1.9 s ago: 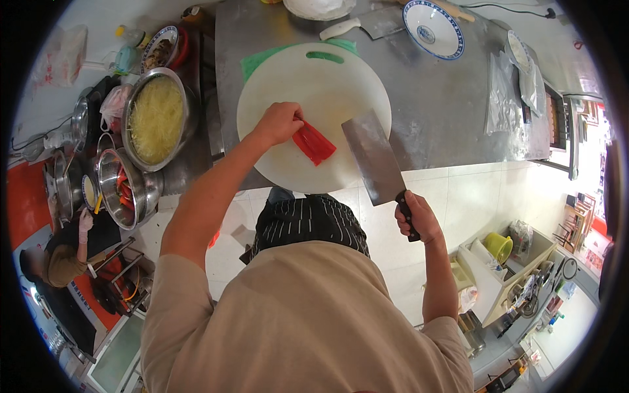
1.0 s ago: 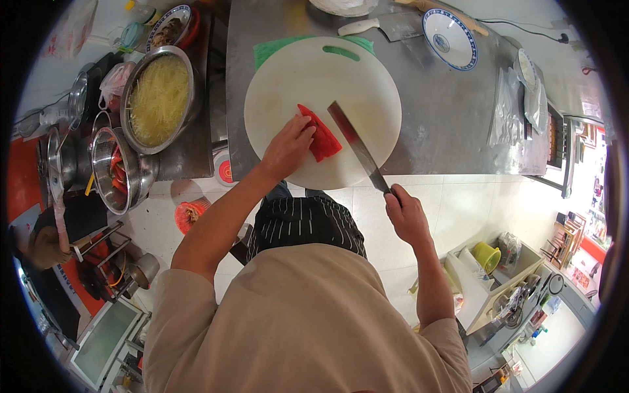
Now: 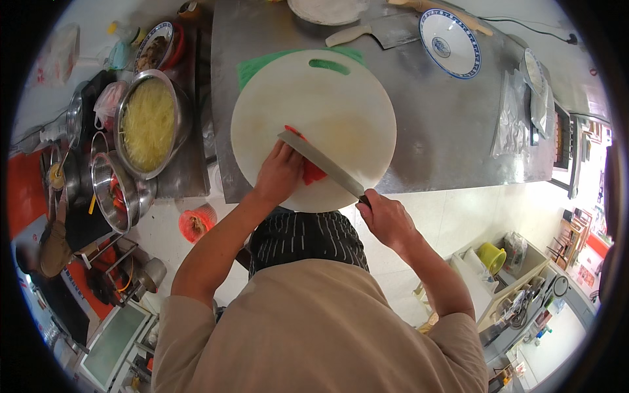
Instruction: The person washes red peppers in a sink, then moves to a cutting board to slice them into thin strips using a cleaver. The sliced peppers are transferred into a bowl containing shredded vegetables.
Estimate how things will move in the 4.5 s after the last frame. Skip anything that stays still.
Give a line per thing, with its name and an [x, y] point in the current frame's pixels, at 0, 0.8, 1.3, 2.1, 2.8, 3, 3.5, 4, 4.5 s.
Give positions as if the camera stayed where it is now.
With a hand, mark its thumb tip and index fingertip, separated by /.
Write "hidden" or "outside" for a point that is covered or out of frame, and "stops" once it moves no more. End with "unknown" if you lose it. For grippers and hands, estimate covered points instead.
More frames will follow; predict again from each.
black-handled cleaver: [328, 167] [350, 160] [363, 162] [363, 158] [327, 175] [321, 177] [319, 156] [327, 163] [332, 174]
tapered red pepper piece: [309, 163] [312, 163] [307, 159] [307, 159] [313, 156] [314, 156] [308, 156] [289, 150] [287, 144]
left hand: [299, 163]/[303, 145] [297, 158]/[302, 148] [291, 107]/[289, 105] [241, 198]/[238, 187] [302, 163]/[308, 152] [303, 161]/[310, 151] [293, 161]/[294, 144] [278, 142]/[283, 132] [286, 166]/[290, 153]
right hand: [358, 203]/[368, 200] [369, 203]/[376, 204] [379, 209]/[382, 209] [376, 201]/[377, 200] [337, 223]/[338, 224] [330, 224]/[331, 223] [326, 201]/[331, 195] [341, 211]/[342, 208] [348, 219]/[352, 218]

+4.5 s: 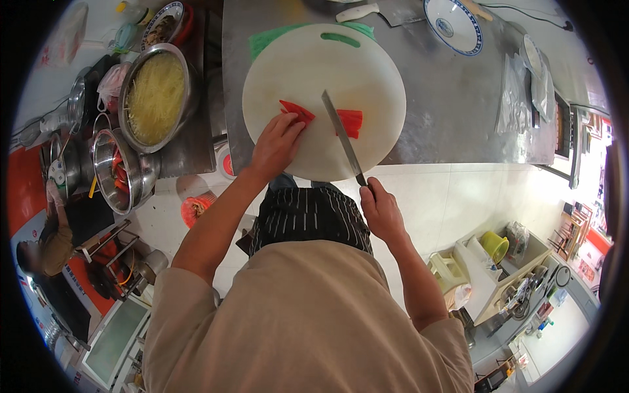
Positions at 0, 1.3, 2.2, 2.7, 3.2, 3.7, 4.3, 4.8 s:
black-handled cleaver: [345, 142] [322, 145] [319, 129] [322, 127] [325, 139] [326, 163] [317, 145] [313, 144]
left hand: [297, 136]/[302, 123] [293, 129]/[306, 119] [298, 129]/[308, 119] [296, 129]/[302, 119] [285, 107]/[286, 96] [319, 109]/[322, 104] [289, 129]/[297, 118] [295, 127]/[303, 115]
right hand: [362, 188]/[365, 188] [337, 189]/[342, 186] [337, 171]/[340, 169] [339, 171]/[342, 169] [340, 186]/[349, 183] [354, 205]/[368, 201] [335, 188]/[339, 188] [325, 190]/[329, 186]

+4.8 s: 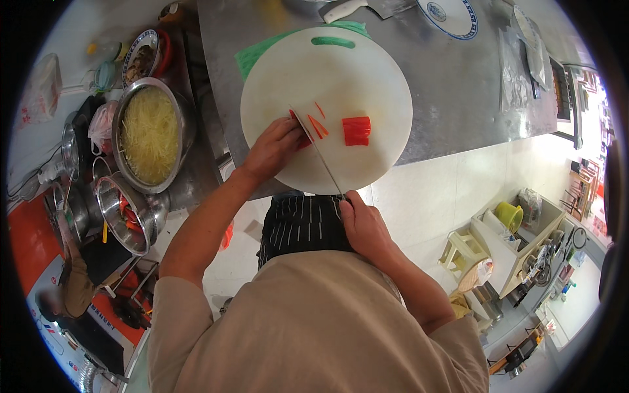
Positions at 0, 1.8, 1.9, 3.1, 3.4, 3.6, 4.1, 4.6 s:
black-handled cleaver: [321, 158] [334, 192] [335, 190] [395, 145] [396, 145] [397, 149] [383, 134] [388, 137]
tapered red pepper piece: [303, 135] [293, 135] [293, 135] [299, 149] [353, 126] [352, 120] [343, 136] [345, 128]
left hand: [299, 142]/[306, 129] [212, 222]/[214, 221] [207, 231]/[209, 231] [289, 149]/[289, 140] [340, 130]/[339, 122] [339, 123]/[340, 108] [329, 135]/[332, 127] [302, 132]/[304, 118]
right hand: [342, 204]/[345, 198] [373, 226]/[383, 220] [375, 224]/[385, 218] [401, 196]/[406, 195] [401, 196]/[404, 194] [401, 199]/[405, 194] [388, 186]/[391, 181] [394, 188]/[400, 183]

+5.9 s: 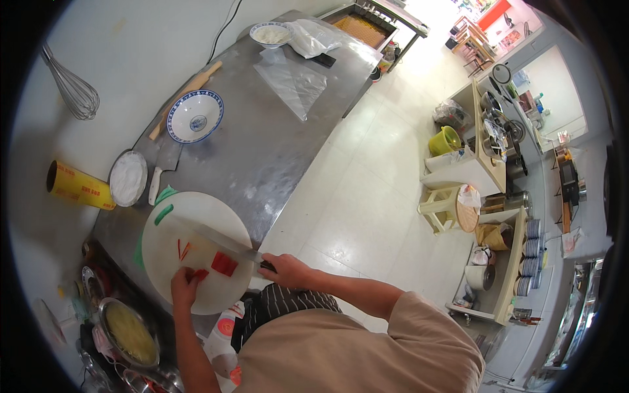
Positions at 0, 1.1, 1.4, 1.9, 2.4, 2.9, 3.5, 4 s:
black-handled cleaver: [226, 243] [241, 240] [234, 257] [243, 271] [233, 268] [223, 263] [216, 274] [205, 267]
square red pepper piece: [224, 263] [188, 303] [194, 279] [199, 279] [202, 278] stops
left hand: [195, 276]/[190, 270] [191, 299]/[186, 290] [198, 273]/[188, 267] [199, 280]/[189, 277] [207, 283]/[199, 275] [210, 284]/[202, 274] stops
right hand: [261, 270]/[265, 262] [271, 265]/[281, 259] [269, 272]/[276, 263] [276, 275]/[282, 265] [267, 277]/[272, 267] [257, 269]/[261, 261] [246, 276]/[252, 271] [233, 267]/[241, 264]

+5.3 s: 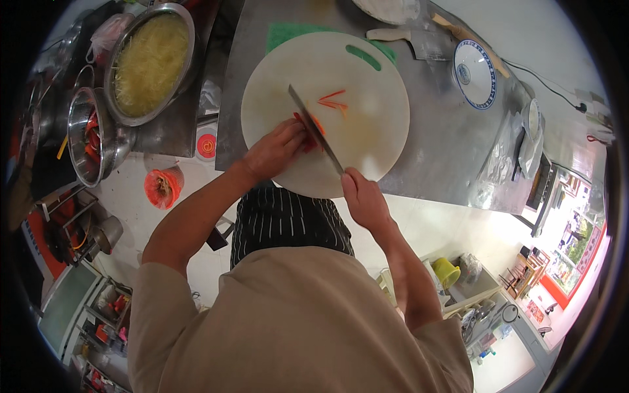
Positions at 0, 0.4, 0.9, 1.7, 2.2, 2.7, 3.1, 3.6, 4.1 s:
black-handled cleaver: [318, 135] [323, 152] [320, 148] [322, 148] [315, 137] [316, 143] [312, 141] [316, 147] [303, 135]
right hand: [344, 179]/[344, 178] [347, 194]/[349, 194] [349, 190]/[350, 192] [348, 190]/[350, 190] [341, 180]/[341, 179] [344, 186]/[345, 186] [340, 185]/[342, 184] [338, 187]/[340, 187] [333, 182]/[335, 181]

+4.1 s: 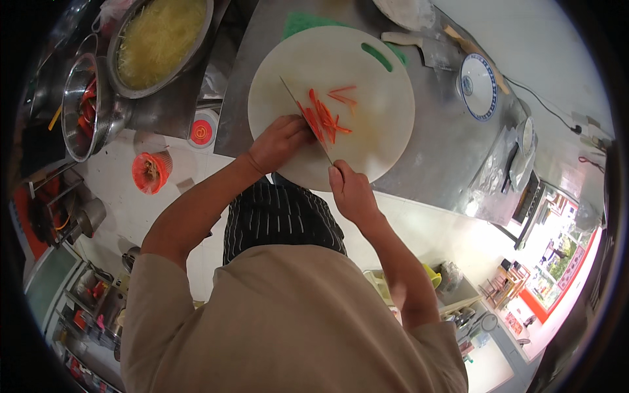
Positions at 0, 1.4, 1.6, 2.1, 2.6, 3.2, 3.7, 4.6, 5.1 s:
black-handled cleaver: [310, 126] [314, 141] [318, 149] [309, 133] [313, 139] [312, 139] [323, 136] [320, 140] [313, 125]
right hand: [336, 175]/[336, 176] [340, 187]/[342, 186] [336, 189]/[340, 188] [334, 182]/[336, 181] [334, 186]/[338, 182] [331, 178]/[334, 177] [346, 179]/[347, 183] [334, 179]/[335, 182] [336, 176]/[337, 175]

